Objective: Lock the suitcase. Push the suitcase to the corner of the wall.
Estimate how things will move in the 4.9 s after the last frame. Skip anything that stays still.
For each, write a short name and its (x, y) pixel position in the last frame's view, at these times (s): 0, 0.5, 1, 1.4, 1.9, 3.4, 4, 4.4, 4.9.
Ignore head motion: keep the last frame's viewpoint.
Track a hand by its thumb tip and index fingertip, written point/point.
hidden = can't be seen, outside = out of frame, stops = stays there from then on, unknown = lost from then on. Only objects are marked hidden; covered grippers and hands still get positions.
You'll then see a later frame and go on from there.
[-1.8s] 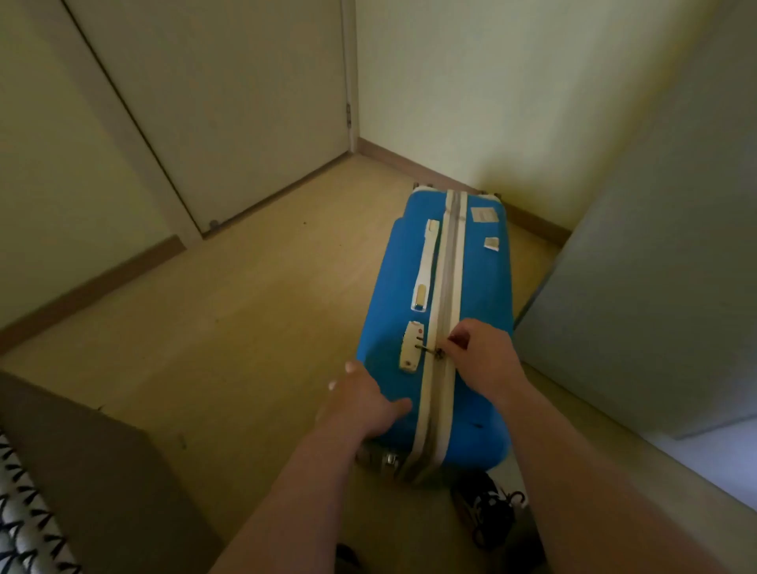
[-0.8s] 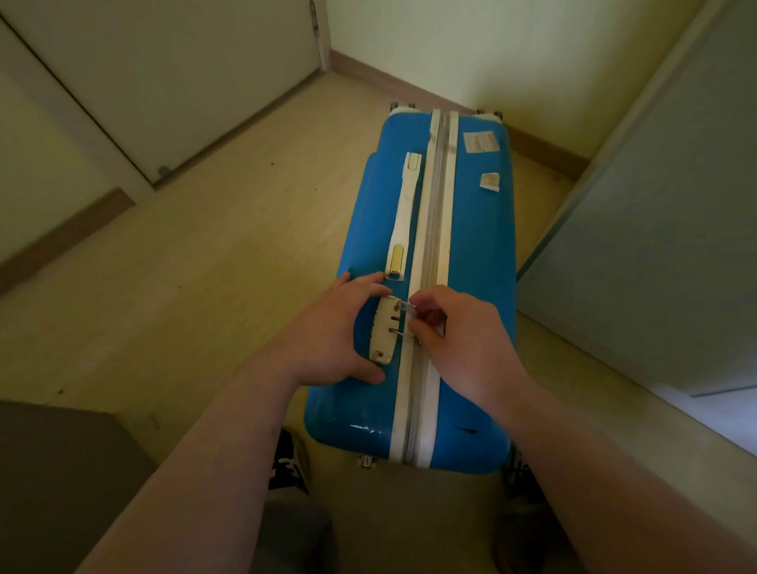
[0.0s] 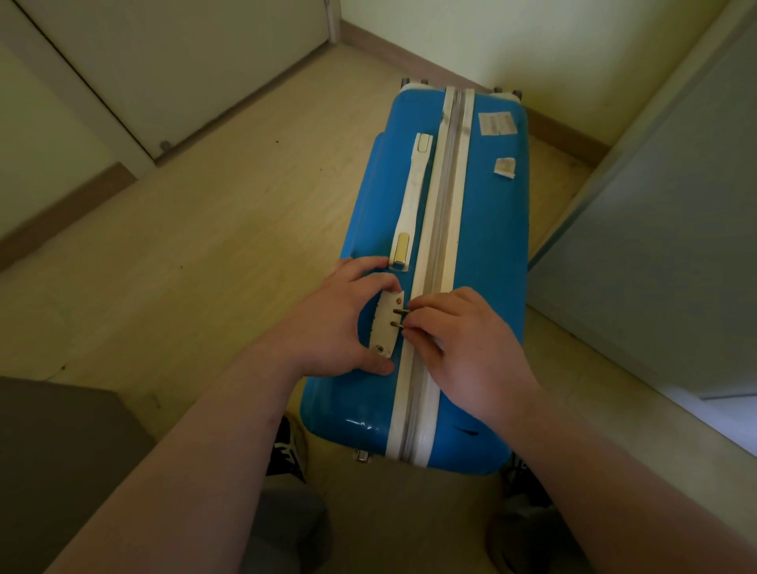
blue hard-shell suitcase: (431, 276) (429, 274) (430, 274) (430, 275) (430, 275) (431, 306) (433, 304) (434, 300) (433, 297)
left hand: (397, 373)/(404, 292) (396, 372)/(400, 281) (397, 373)/(402, 280) (395, 372)/(400, 282) (396, 373)/(400, 274) (376, 388)/(320, 367) (411, 300)/(330, 297) (406, 298)/(332, 294) (402, 301)/(330, 292)
right hand: (408, 330)/(406, 325) (409, 329)/(407, 329) (402, 323)/(401, 313) (404, 323)/(400, 316) (400, 324)/(399, 316) (498, 348)/(499, 371) (501, 334)/(503, 361) (493, 335)/(506, 367) (490, 334)/(504, 364)

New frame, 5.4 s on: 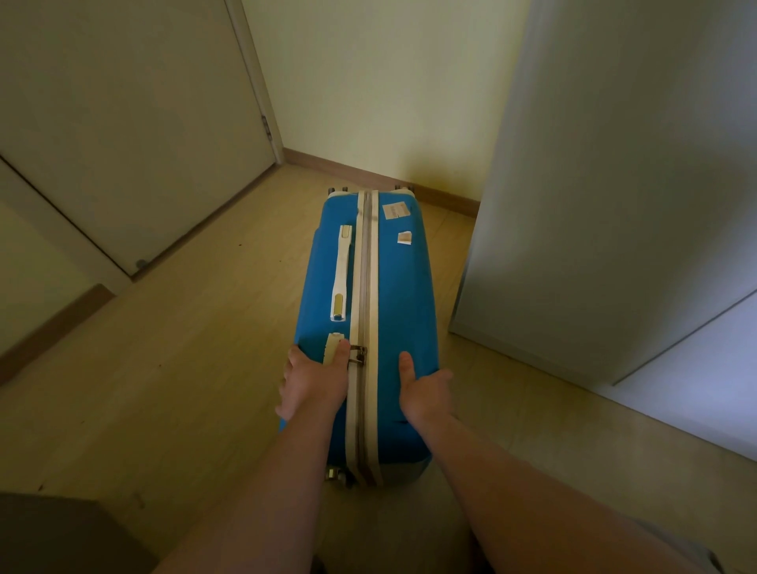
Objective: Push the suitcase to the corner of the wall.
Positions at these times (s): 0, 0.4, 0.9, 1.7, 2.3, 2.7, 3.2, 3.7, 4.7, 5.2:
blue hard-shell suitcase: (363, 331) (364, 338) (373, 380) (381, 402) (414, 426) (331, 372) (262, 390) (297, 408) (392, 174) (428, 159)
left hand: (343, 337)/(290, 345) (283, 370)/(288, 401) (246, 236)/(267, 307) (228, 251)/(206, 281) (307, 217)/(308, 212) (200, 229)/(206, 235) (196, 297)/(174, 322) (226, 479)/(254, 295) (355, 160)/(366, 116) (393, 126)/(407, 79)
right hand: (405, 349)/(425, 372) (411, 362)/(420, 396) (385, 244)/(427, 244) (328, 204)/(372, 189) (253, 437)/(364, 358) (329, 323)/(372, 233) (275, 316)/(305, 319) (300, 398)/(353, 345) (436, 163)/(436, 103) (448, 128)/(454, 92)

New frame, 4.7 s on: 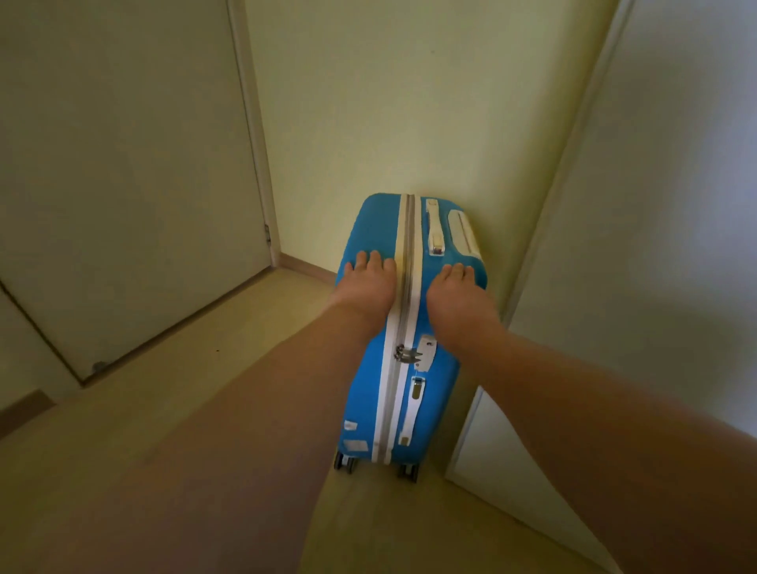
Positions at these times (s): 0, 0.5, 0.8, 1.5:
blue hard-shell suitcase: (402, 325) (435, 303) (450, 299) (455, 287)
left hand: (363, 308)/(378, 265) (401, 269)/(418, 228) (417, 262)/(432, 226) (438, 256)/(446, 219)
right hand: (451, 320)/(452, 262) (457, 275)/(462, 243) (464, 265)/(482, 234) (473, 241)/(498, 221)

